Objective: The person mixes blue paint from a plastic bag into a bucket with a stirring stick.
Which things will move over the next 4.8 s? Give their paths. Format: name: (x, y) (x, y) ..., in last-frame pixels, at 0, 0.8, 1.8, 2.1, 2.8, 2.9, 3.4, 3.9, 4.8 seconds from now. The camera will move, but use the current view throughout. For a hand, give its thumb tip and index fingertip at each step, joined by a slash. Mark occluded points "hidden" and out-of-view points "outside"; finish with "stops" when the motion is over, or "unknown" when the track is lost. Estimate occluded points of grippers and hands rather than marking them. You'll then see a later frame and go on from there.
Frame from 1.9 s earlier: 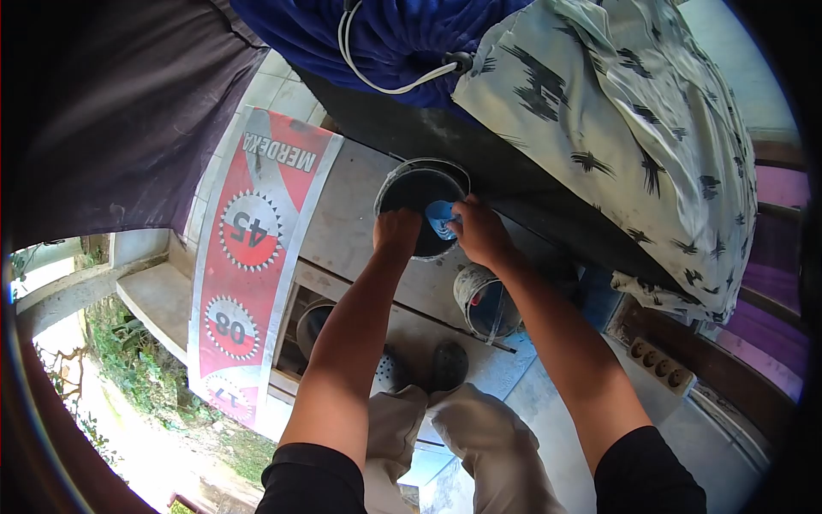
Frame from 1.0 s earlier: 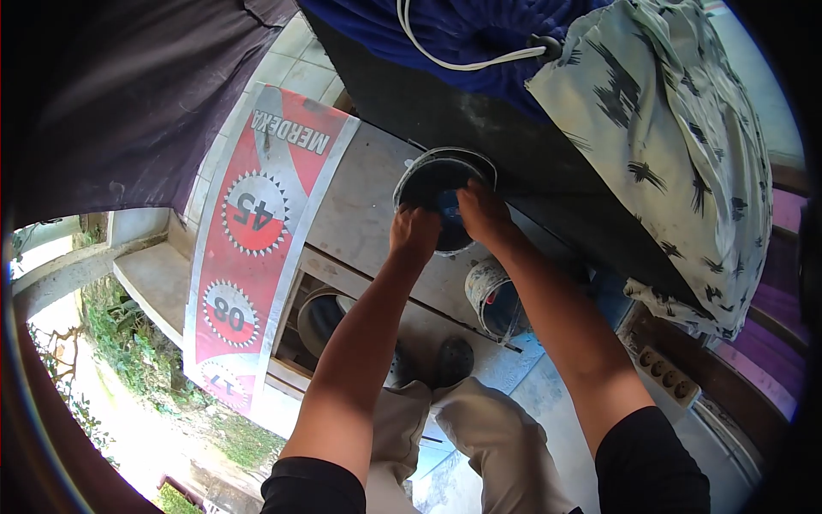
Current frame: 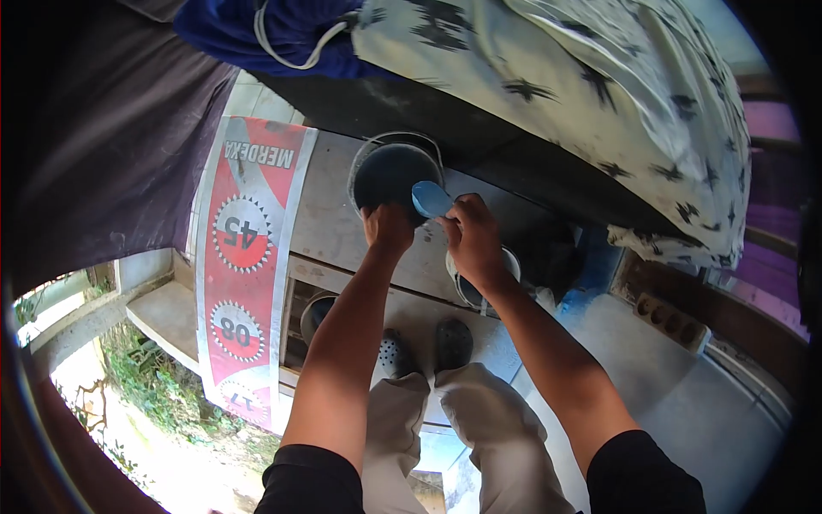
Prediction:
small blue plastic cup: (432, 200) (528, 307) (503, 305) (502, 298) (531, 257) (494, 232) (410, 194) (406, 191) (412, 194)
left hand: (402, 218)/(401, 218) (487, 321)/(495, 294) (471, 332)/(475, 302) (477, 337)/(479, 303) (391, 264)/(394, 261) (389, 253)/(391, 251) (407, 240)/(390, 209) (405, 235)/(396, 209) (391, 226)/(389, 209)
right hand: (443, 218)/(451, 214) (533, 323)/(539, 320) (510, 302)/(513, 291) (506, 291)/(515, 277) (538, 274)/(548, 268) (505, 251)/(517, 243) (417, 199)/(423, 192) (419, 196)/(418, 196) (419, 211)/(428, 202)

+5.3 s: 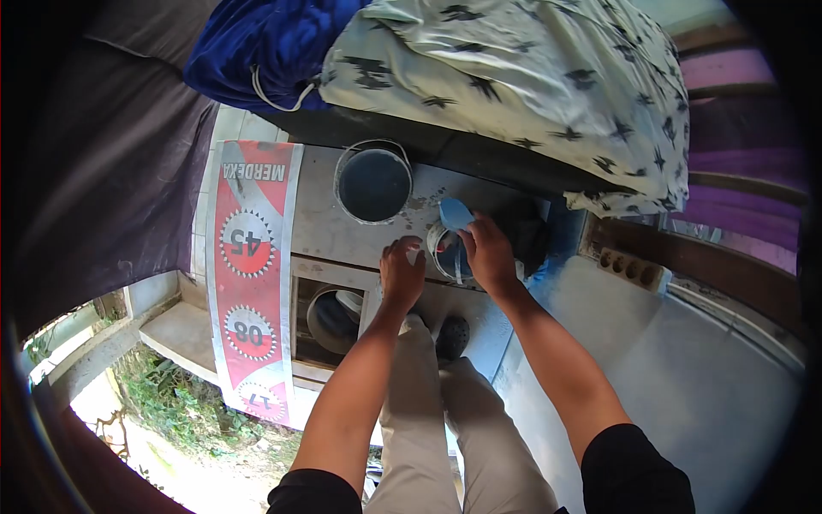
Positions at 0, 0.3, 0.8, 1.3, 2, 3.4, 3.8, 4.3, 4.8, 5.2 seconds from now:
small blue plastic cup: (455, 215) (485, 256) (482, 282) (480, 286) (461, 240) (380, 176) (382, 200) (379, 191) (406, 193) (482, 242)
left hand: (418, 254)/(416, 243) (447, 287)/(444, 275) (464, 302)/(462, 289) (464, 290)/(465, 283) (427, 267)/(424, 254) (370, 242)/(361, 218) (373, 239)/(364, 212) (369, 239)/(355, 212) (395, 256)/(385, 228) (446, 279)/(441, 254)
right hand: (462, 234)/(470, 227) (492, 272)/(498, 266) (488, 285)/(494, 278) (483, 284)/(493, 285) (468, 250)/(477, 249) (385, 180)/(392, 177) (384, 199)/(395, 193) (378, 189)/(389, 183) (416, 206)/(422, 197) (490, 255)/(496, 247)

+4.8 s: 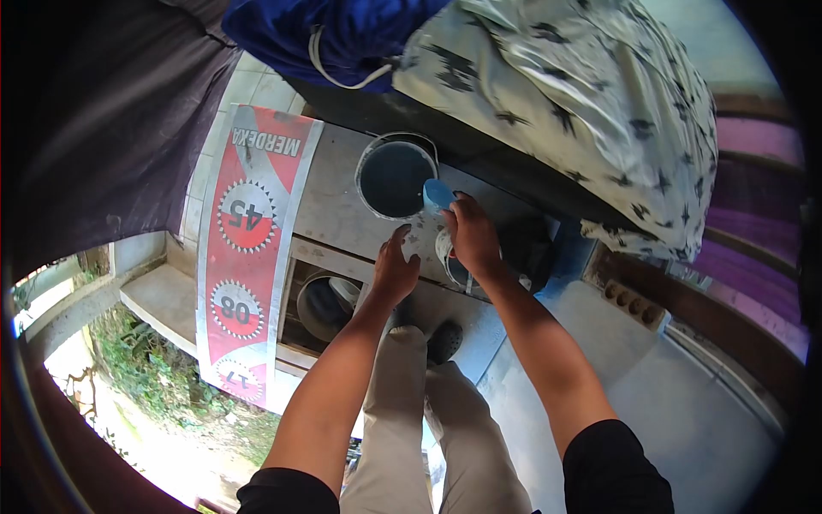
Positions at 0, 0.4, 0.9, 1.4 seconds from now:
small blue plastic cup: (438, 197) (503, 258) (484, 292) (483, 288)
left hand: (412, 258)/(406, 227) (459, 289)/(458, 262) (470, 296)/(467, 271) (472, 291)/(468, 266)
right hand: (446, 212)/(454, 204) (508, 272)/(515, 265) (489, 289)/(497, 287) (493, 282)/(495, 288)

